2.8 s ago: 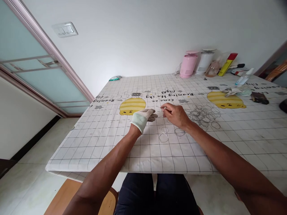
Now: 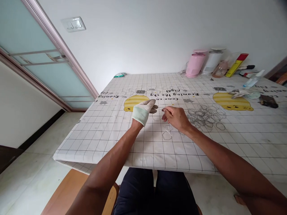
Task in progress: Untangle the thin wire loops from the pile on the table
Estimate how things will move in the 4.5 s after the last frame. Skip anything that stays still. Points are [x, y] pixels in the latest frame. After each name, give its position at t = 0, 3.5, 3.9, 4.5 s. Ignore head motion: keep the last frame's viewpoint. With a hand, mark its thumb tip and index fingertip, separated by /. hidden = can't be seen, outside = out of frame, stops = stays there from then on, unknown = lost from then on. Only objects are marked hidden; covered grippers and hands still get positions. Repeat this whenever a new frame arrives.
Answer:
thin metal wire piece: [160, 108] [111, 94] hidden hidden
left hand: [156, 100]/[156, 101] [161, 120]/[161, 118] [151, 107]/[153, 109] [149, 106]/[151, 109]
right hand: [164, 110]/[163, 115] [110, 94]/[112, 95] [161, 83]/[163, 89] [173, 122]/[170, 121]

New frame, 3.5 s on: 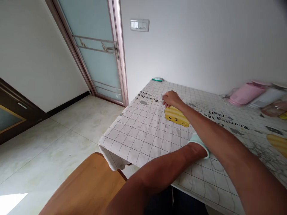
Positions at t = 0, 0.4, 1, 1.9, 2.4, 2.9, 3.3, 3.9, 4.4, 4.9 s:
thin metal wire loop: [215, 163] [215, 163] [215, 163] [232, 148] [229, 141] [234, 139] [236, 139] [227, 136] [227, 137] [224, 137]
left hand: [214, 145]/[212, 142] [201, 126]/[200, 128] [197, 123]/[196, 126] [215, 121]/[212, 128] [218, 126]/[218, 129] [220, 127]/[220, 130] [217, 127]/[217, 129] [224, 138]/[224, 143] [231, 136]/[227, 137] [228, 131]/[222, 140]
right hand: [161, 99]/[163, 100] [228, 108]/[226, 114] [228, 152]/[223, 150] [237, 138]/[237, 138] [235, 139]/[234, 141] [235, 135]/[236, 136] [237, 134]/[239, 135] [236, 134]/[233, 137] [235, 134]/[228, 134] [233, 137]/[224, 134]

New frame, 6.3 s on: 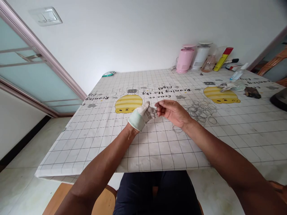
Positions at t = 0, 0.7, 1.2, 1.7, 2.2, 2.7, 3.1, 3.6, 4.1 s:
thin metal wire loop: [153, 109] [155, 109] [156, 111] [156, 111] [156, 108] [155, 108] [156, 109] [156, 110] [161, 109]
left hand: [148, 98]/[151, 111] [154, 104]/[156, 111] [155, 111]/[158, 114] [153, 109]/[157, 109] [153, 109]/[157, 106] [153, 108]/[157, 105] [154, 109]/[158, 108] [155, 109]/[159, 109] [159, 113]/[161, 111]
right hand: [161, 102]/[157, 106] [156, 107]/[156, 108] [157, 107]/[158, 112] [158, 109]/[156, 102] [159, 106]/[154, 107] [157, 108]/[153, 104] [159, 108]/[155, 109] [158, 107]/[155, 108] [162, 102]/[161, 104]

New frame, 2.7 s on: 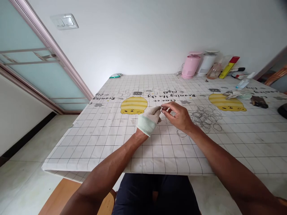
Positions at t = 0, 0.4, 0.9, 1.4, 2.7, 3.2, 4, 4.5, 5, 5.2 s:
thin metal wire loop: [161, 110] [162, 112] [162, 113] [167, 112] [164, 114] [162, 115] [161, 113] [161, 112] [160, 114] [162, 112]
left hand: [159, 110]/[163, 108] [160, 112]/[164, 111] [161, 112]/[164, 112] [165, 116]/[167, 114] [162, 116]/[162, 122] [160, 118]/[163, 123] [158, 114]/[162, 115] [157, 112]/[161, 112] [157, 114]/[161, 114] [158, 111]/[160, 110]
right hand: [164, 111]/[160, 107] [166, 111]/[161, 111] [164, 110]/[162, 110] [169, 105]/[168, 108] [165, 111]/[162, 114] [162, 115]/[163, 119] [165, 111]/[162, 112] [163, 112]/[161, 115] [162, 112]/[162, 116] [165, 109]/[164, 113]

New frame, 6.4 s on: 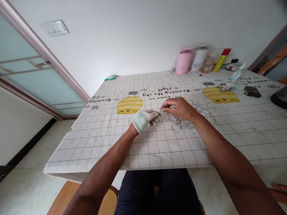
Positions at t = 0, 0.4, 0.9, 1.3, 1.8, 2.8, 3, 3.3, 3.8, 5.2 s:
thin metal wire loop: [160, 112] [159, 112] [160, 110] [156, 108] [155, 108] [151, 107] [154, 106] [153, 109] [153, 114] [148, 110]
left hand: [159, 113]/[160, 117] [160, 114]/[159, 117] [161, 113]/[160, 116] [156, 109]/[157, 112] [157, 109]/[157, 113] [147, 104]/[147, 106] [149, 105]/[149, 107] [148, 104]/[149, 106] [153, 109]/[154, 110] [145, 103]/[145, 106]
right hand: [162, 109]/[162, 111] [159, 109]/[160, 112] [160, 105]/[160, 106] [158, 104]/[156, 107] [155, 105]/[155, 107] [155, 107]/[156, 108] [159, 105]/[159, 106] [157, 111]/[157, 112] [153, 117]/[154, 120] [150, 112]/[150, 115]

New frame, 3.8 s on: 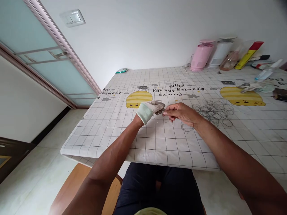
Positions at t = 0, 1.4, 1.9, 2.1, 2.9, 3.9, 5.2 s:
thin metal wire loop: [164, 110] [159, 105] [162, 104] [162, 105] [163, 104] [164, 101] [162, 104]
left hand: [164, 105]/[165, 106] [156, 98]/[156, 101] [159, 101]/[160, 102] [160, 102]/[161, 103] stops
right hand: [164, 113]/[164, 116] [162, 107]/[161, 111] [165, 105]/[164, 111] [166, 105]/[165, 112] [167, 105]/[167, 112] [171, 99]/[168, 103] [163, 105]/[161, 108]

